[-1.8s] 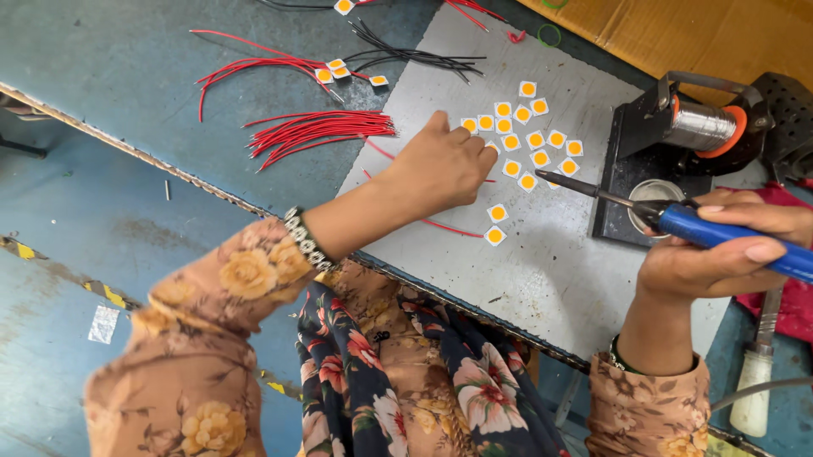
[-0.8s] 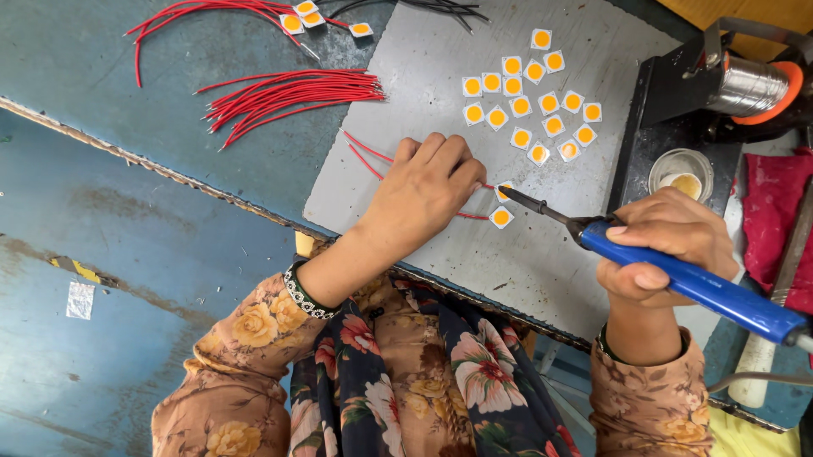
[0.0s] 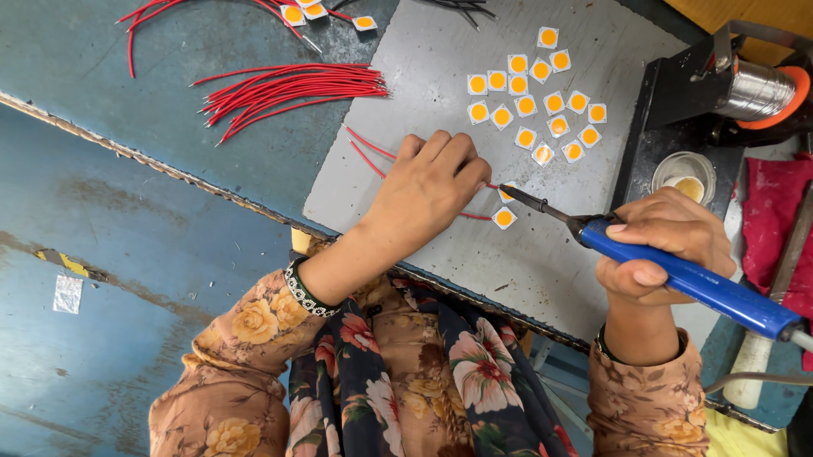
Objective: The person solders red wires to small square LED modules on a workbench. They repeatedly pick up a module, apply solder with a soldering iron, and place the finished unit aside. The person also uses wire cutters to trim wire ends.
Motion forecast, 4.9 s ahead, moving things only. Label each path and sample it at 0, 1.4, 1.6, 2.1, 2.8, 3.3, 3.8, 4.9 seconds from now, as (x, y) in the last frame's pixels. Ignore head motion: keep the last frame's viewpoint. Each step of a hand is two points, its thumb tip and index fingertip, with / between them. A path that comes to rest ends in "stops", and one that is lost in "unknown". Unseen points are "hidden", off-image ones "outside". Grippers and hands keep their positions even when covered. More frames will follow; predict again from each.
blue soldering iron: (654, 260) (621, 257) (616, 254) (620, 254) (622, 256) (630, 254) (623, 254) (647, 254)
right hand: (642, 262)/(631, 219) (595, 253)/(594, 218) (589, 251)/(589, 217) (596, 254)/(595, 217) (602, 255)/(600, 218) (609, 256)/(612, 212) (603, 254)/(603, 219) (641, 263)/(634, 215)

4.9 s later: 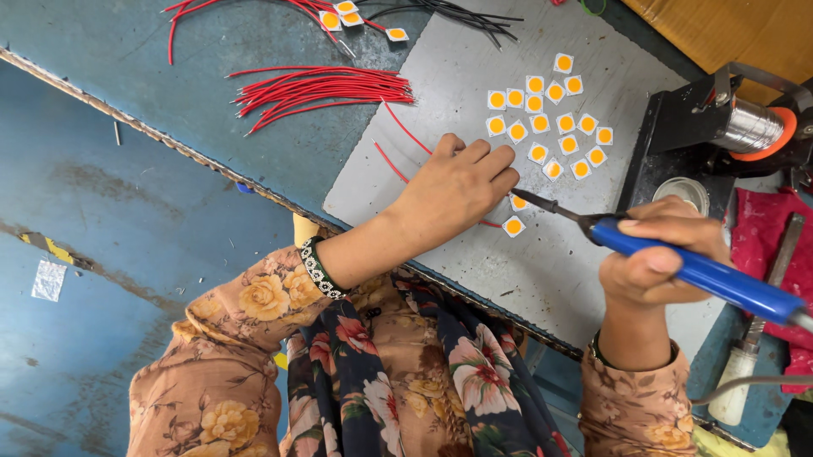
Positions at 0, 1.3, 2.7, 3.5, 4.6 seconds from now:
blue soldering iron: (661, 255) (729, 170) (812, 216) (729, 239) (652, 259)
square LED module: (537, 152) (537, 152) (513, 172) (509, 190) (509, 190)
red wire: (441, 160) (445, 202) stops
red wire: hidden (337, 104) (458, 144) (425, 160) (431, 158)
left hand: (491, 191)/(496, 183) (418, 153)/(419, 131) (513, 181)/(510, 153) (484, 188)/(488, 178) (488, 175)/(488, 172)
right hand: (658, 260)/(648, 222) (783, 227)/(711, 229) outside (790, 249)/(766, 225) (631, 251)/(637, 222)

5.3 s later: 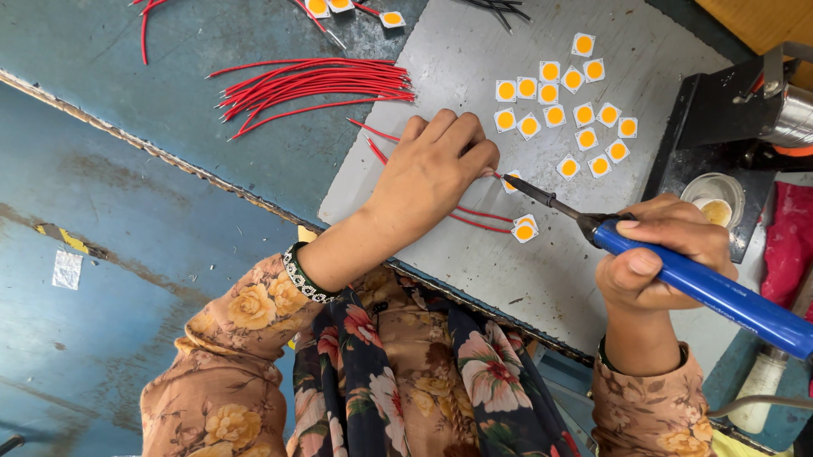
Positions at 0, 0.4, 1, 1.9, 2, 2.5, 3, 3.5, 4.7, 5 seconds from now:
blue soldering iron: (661, 263) (658, 263) (653, 262) (682, 257) (692, 255) (712, 232) (727, 235) (742, 247) (734, 251) (731, 250)
square LED module: (511, 182) (511, 182) (511, 182) (508, 183) (507, 182) (522, 205) (525, 213) stops
square LED module: (504, 119) (504, 119) (504, 119) (504, 119) (504, 119) (504, 119) (504, 119) (499, 122) (516, 176) (516, 176)
red wire: (426, 150) (425, 150) (423, 152) (420, 153) (421, 154) (434, 192) (435, 201) stops
red wire: hidden hidden hidden hidden hidden hidden (326, 95) (422, 122) (438, 115) (445, 144)
left hand: (488, 170)/(486, 165) (480, 167)/(484, 162) (474, 167)/(485, 158) (476, 174)/(483, 165) (476, 174)/(485, 164) (489, 206)/(489, 189) (390, 100)/(385, 88) (492, 123)/(489, 103) (496, 133)/(494, 124) (499, 169)/(505, 152)
right hand: (635, 259)/(644, 221) (631, 255)/(643, 221) (627, 254)/(641, 220) (702, 256)/(709, 229) (724, 253)/(724, 230) (764, 245)/(743, 222) (784, 242)/(774, 222) (800, 253)/(785, 233) (792, 263)/(788, 237) (788, 260)/(780, 237)

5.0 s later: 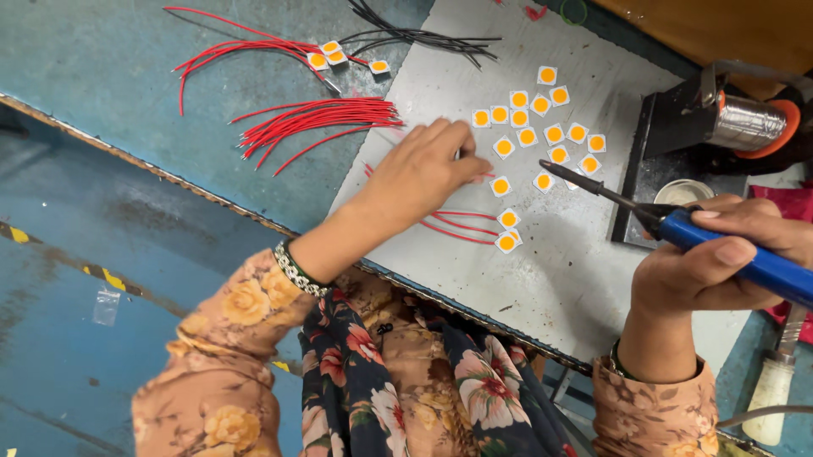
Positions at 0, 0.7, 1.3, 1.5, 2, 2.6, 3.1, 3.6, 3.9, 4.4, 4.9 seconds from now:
blue soldering iron: (692, 235) (642, 248) (633, 241) (632, 241) (631, 244) (626, 246) (615, 243) (624, 249) (631, 251) (681, 239) (676, 215)
square LED module: (500, 187) (500, 187) (500, 187) (500, 187) (500, 187) (500, 187) (500, 187) (500, 187) (500, 187) (500, 186) (508, 213)
red wire: (428, 157) (406, 151) (399, 149) (398, 150) (395, 151) (392, 154) (391, 155) (388, 155) (389, 155) (401, 159) (408, 197)
left hand: (478, 177)/(481, 161) (479, 182)/(473, 169) (477, 179)/(472, 171) (476, 179)/(472, 170) (476, 179)/(472, 169) (469, 174)/(469, 168) (468, 174)/(469, 169) (469, 175)/(467, 168) (471, 177)/(468, 169) (475, 181)/(472, 174) (466, 205)/(470, 196)
right hand: (739, 237)/(737, 220) (625, 243)/(638, 216) (608, 231)/(623, 208) (608, 232)/(623, 208) (602, 230)/(617, 208) (589, 233)/(607, 206) (579, 234)/(605, 201) (590, 236)/(611, 210) (599, 236)/(618, 213) (691, 233)/(700, 214) (727, 221)/(696, 214)

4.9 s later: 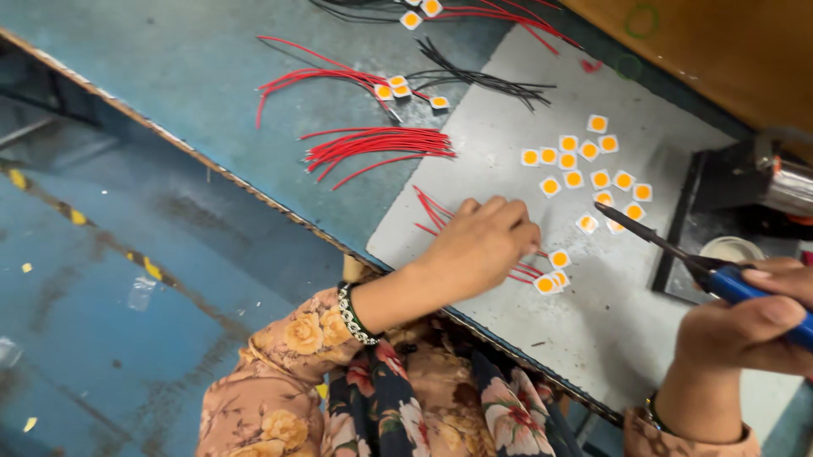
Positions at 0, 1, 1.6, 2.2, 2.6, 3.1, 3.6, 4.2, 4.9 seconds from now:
blue soldering iron: (734, 286) (769, 317) (773, 314) (760, 314) (709, 328) (699, 324) (692, 325) (691, 322) (686, 320)
square LED module: (550, 187) (550, 187) (543, 230) (547, 239) stops
red wire: (479, 232) (486, 257) stops
red wire: hidden (481, 162) (494, 197) (486, 197) (475, 195) (475, 201) stops
left hand: (518, 246)/(523, 238) (539, 176)/(540, 161) (541, 237)/(531, 212) (532, 217)/(543, 207) (520, 222)/(523, 218) (518, 227)/(521, 223) stops
right hand: (792, 300)/(756, 287) outside outside (812, 323)/(801, 306) (716, 329)/(722, 301) (703, 325)/(711, 298) (674, 319)/(692, 292) (673, 317)/(686, 290) (665, 314)/(679, 290)

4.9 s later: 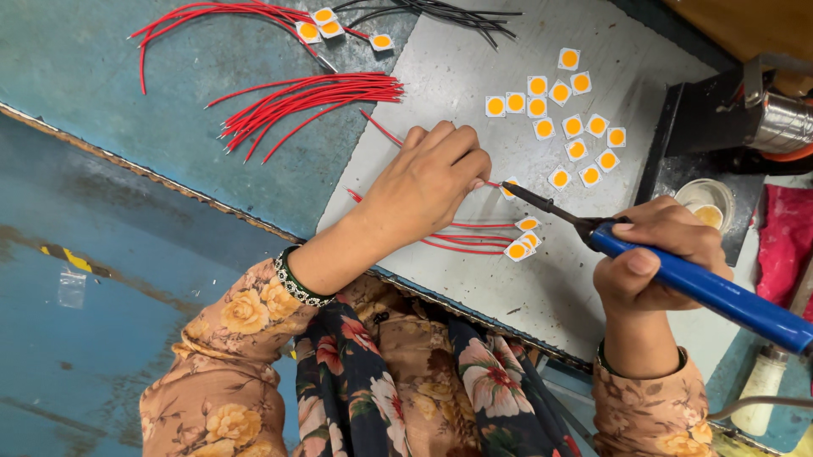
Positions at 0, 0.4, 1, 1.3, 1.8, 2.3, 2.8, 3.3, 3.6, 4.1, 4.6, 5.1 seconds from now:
blue soldering iron: (657, 261) (654, 262) (645, 265) (655, 271) (640, 267) (618, 259) (682, 257) (725, 263) (767, 254) (748, 221) (725, 213) (731, 219)
square LED module: (509, 188) (509, 188) (509, 188) (509, 188) (509, 188) (509, 188) (501, 186) (521, 211) stops
square LED module: (559, 178) (559, 178) (559, 178) (559, 178) (559, 178) (559, 178) (559, 178) (559, 178) (549, 174) (486, 173) stops
red wire: (426, 159) (424, 160) (422, 161) (421, 161) (421, 162) (415, 165) (415, 161) (434, 198) stops
right hand: (636, 260)/(649, 228) (632, 260)/(641, 228) (606, 248)/(625, 221) (615, 257)/(632, 228) (598, 254)/(621, 224) (577, 242)/(600, 222) (695, 253)/(704, 224) (782, 276)/(775, 254) outside outside/(775, 219) (795, 236)/(759, 203) (800, 245)/(757, 216)

